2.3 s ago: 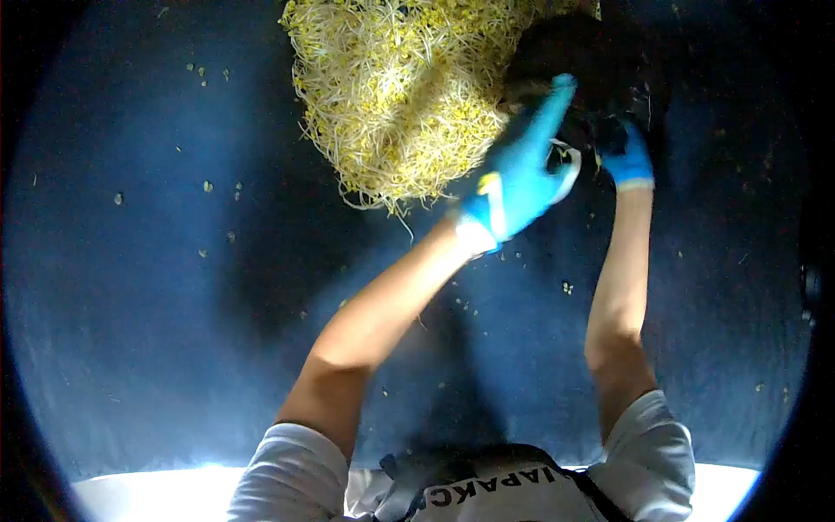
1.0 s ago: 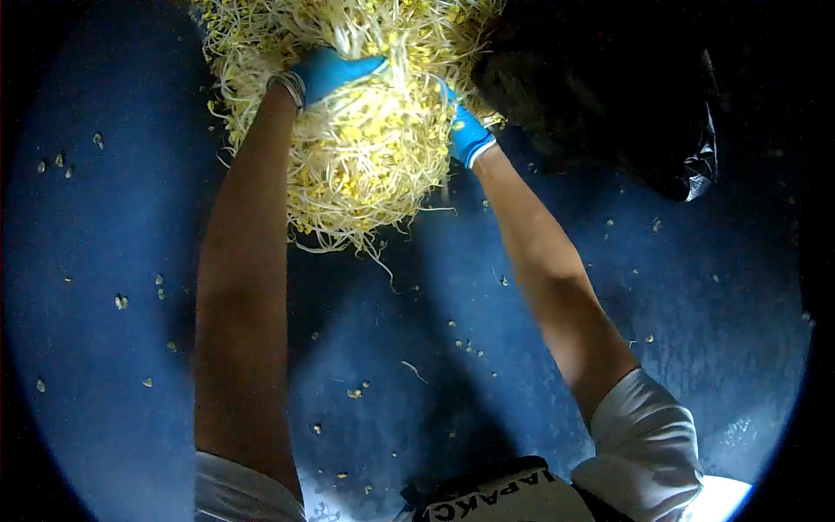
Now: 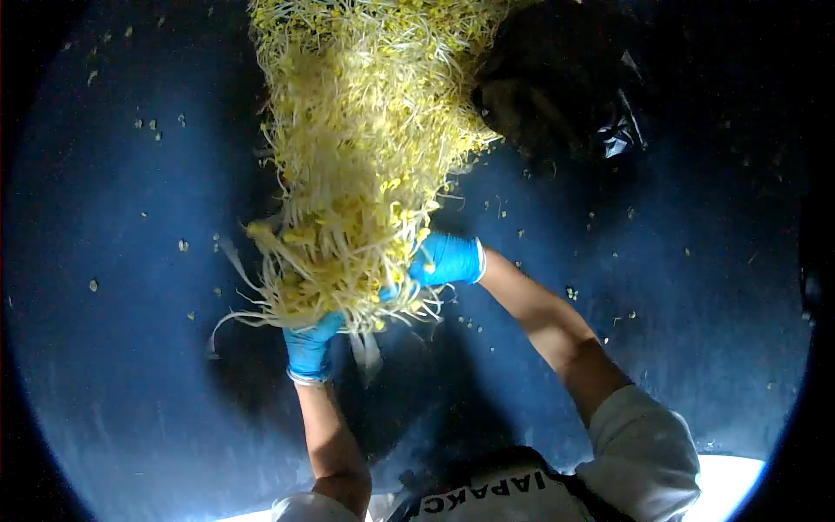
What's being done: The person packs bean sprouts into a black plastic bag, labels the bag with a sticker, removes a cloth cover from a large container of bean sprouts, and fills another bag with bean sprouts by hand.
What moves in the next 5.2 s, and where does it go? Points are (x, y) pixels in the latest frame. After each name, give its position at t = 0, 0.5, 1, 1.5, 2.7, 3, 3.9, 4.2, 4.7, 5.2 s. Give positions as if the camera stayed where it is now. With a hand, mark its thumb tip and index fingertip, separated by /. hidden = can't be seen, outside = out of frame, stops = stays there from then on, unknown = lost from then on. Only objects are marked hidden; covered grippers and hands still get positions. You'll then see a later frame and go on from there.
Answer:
handful of bean sprouts: (342, 254) (319, 222) (302, 175) (346, 220) (459, 279) (539, 314) (548, 76) stops
handful of bean sprouts: hidden hidden hidden hidden hidden hidden hidden hidden (368, 78) (311, 211)
left hand: (339, 309)/(312, 279) (324, 263)/(314, 249) (287, 208)/(305, 190) (333, 269)/(318, 250) (482, 427)/(451, 364) (404, 352)/(318, 243) (554, 217)/(527, 140) (250, 138)/(259, 133) (349, 99)/(346, 93) (316, 247)/(314, 224)
right hand: (403, 291)/(380, 268) (346, 212)/(327, 175) (310, 206)/(312, 184) (365, 268)/(369, 251) (496, 296)/(458, 271) (555, 301)/(530, 275) (641, 147)/(630, 131) (480, 190)/(469, 186) (381, 96)/(387, 84) (339, 259)/(343, 198)

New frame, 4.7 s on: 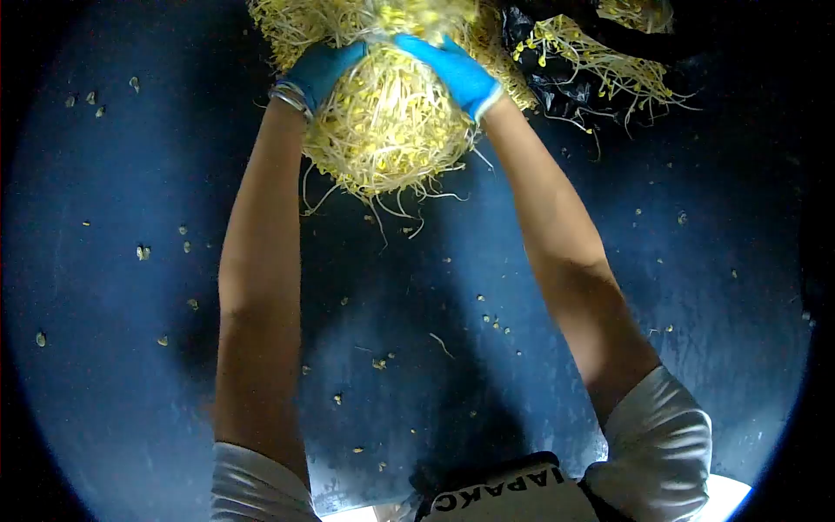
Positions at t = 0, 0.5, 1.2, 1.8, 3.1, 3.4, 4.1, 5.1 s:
black plastic bag: (594, 55) (594, 55) (594, 55) (594, 55) (770, 214) (768, 224) (557, 15) (610, 74)
handful of bean sprouts: (385, 23) (311, 199) (318, 140) (618, 244) hidden hidden hidden hidden
left hand: (358, 50)/(353, 43) (319, 247)/(316, 216) (346, 159)/(325, 145) (650, 400)/(708, 317) unknown
right hand: (406, 43)/(409, 32) (350, 261)/(355, 180) (432, 146)/(423, 152) (589, 251)/(577, 212) (739, 188)/(757, 182) (762, 219)/(746, 199) (487, 68)/(481, 57) (486, 62)/(461, 50)

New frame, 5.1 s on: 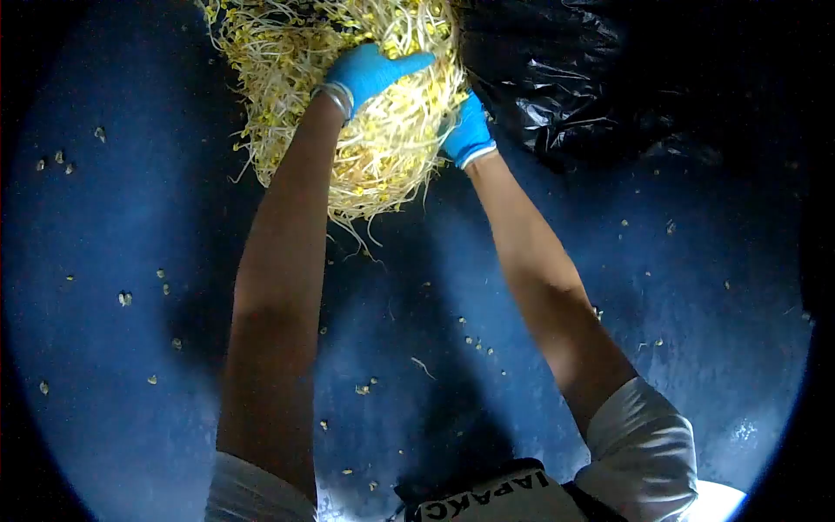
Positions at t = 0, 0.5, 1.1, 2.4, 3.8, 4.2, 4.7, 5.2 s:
black plastic bag: (581, 78) (581, 78) (581, 78) (581, 78) (581, 78) (581, 78) (581, 78) (588, 47)
handful of bean sprouts: (417, 85) (299, 222) (347, 153) (434, 217) (157, 112) (201, 71) (550, 286) (676, 310)
left hand: (418, 68)/(398, 60) (305, 251)/(293, 226) (277, 99)/(279, 100) (233, 242)/(233, 222) (167, 129)/(168, 112) (237, 108)/(233, 79) (258, 305)/(258, 228) (682, 162)/(691, 104)
right hand: (451, 80)/(426, 70) (316, 273)/(320, 221) (424, 129)/(425, 132) (435, 215)/(422, 199) outside (209, 153)/(210, 65) (558, 314)/(537, 238) (680, 332)/(680, 299)

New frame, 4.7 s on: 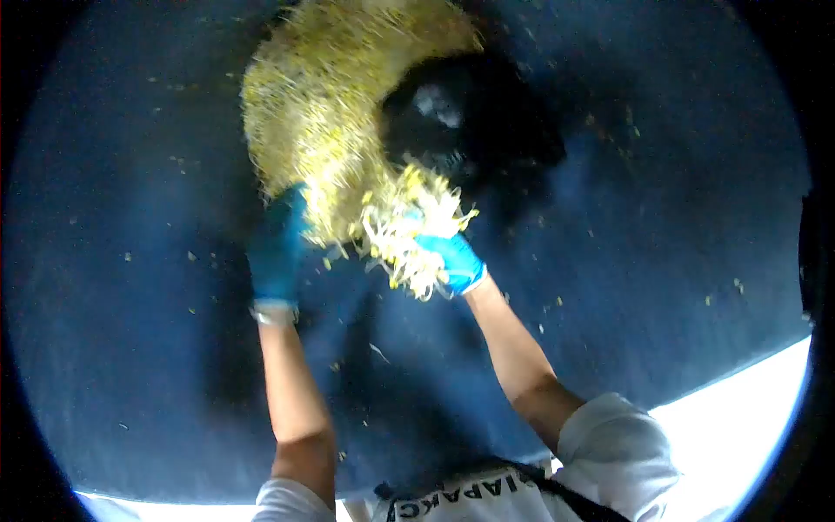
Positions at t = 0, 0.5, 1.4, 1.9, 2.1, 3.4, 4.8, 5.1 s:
black plastic bag: (467, 115) (458, 124) (404, 241) (382, 467) (384, 482) (724, 366) (711, 326) (712, 325)
handful of bean sprouts: (411, 228) (540, 257) (474, 202) hidden hidden hidden hidden hidden
left hand: (301, 209)/(303, 192) (523, 171)/(514, 133) (511, 414)/(522, 405) outside outside (740, 435)/(742, 430) (782, 358)/(781, 334) (781, 362)/(781, 336)
right hand: (415, 237)/(403, 211) (555, 274)/(541, 250) (440, 254)/(437, 246) (559, 452)/(570, 444) (604, 481)/(610, 479) (712, 416)/(716, 416) (713, 382)/(714, 371) (733, 346)/(736, 336)

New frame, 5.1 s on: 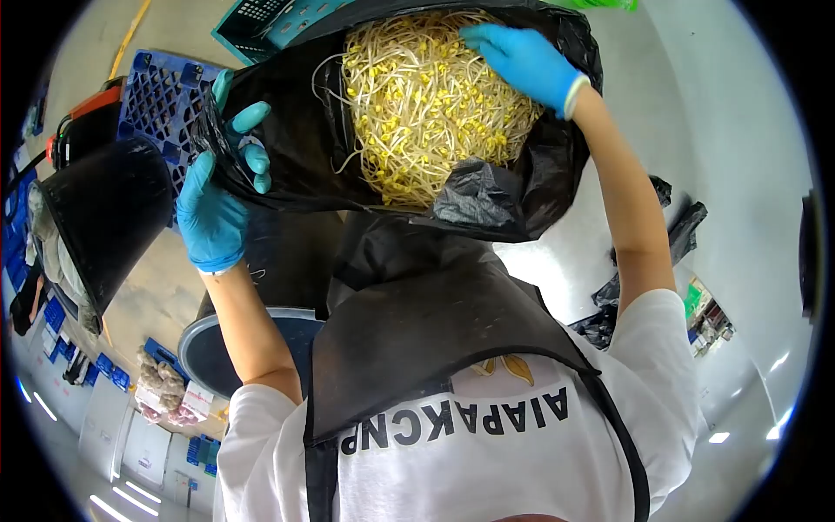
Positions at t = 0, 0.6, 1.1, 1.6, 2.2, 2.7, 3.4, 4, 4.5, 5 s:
black plastic bag: (411, 120) (432, 112) (448, 129) (445, 125) (442, 151) (451, 85) (424, 58) outside outside (496, 24)
left hand: (207, 152)/(228, 91) (250, 121)/(267, 58) (262, 154)/(277, 86) (303, 166)/(316, 90) (245, 197)/(272, 125) (224, 86)/(259, 46) (201, 83)/(230, 32) (52, 279)/(56, 134) (34, 158)/(79, 58) outside
right hand: (476, 57)/(464, 34) (521, 194)/(512, 177) (544, 231)/(526, 204) (523, 161)/(516, 133) (543, 257)/(537, 250) (588, 79)/(629, 24) (595, 55)/outside unknown

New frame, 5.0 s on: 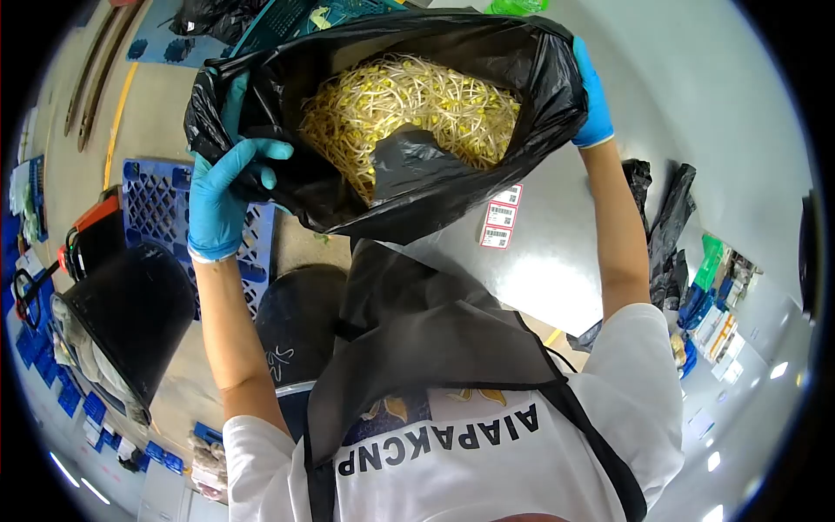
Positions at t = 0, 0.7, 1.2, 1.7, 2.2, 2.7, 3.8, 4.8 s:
black plastic bag: (391, 128) (380, 117) (388, 133) (392, 135) (391, 143) (393, 153) (245, 256) (255, 92)
left hand: (248, 141)/(246, 94) (229, 118)/(236, 79) (235, 131)/(243, 94) (218, 150)/(232, 111) (221, 179)/(217, 121) (220, 212)/(210, 144) (113, 446)/(68, 268) (193, 151)/(193, 135)
right hand: (583, 51)/(549, 37) (525, 53)/(519, 9) (417, 224)/(398, 213) (498, 173)/(485, 162) (404, 99)/(376, 65) (378, 233)/(373, 225) (610, 18)/outside outside

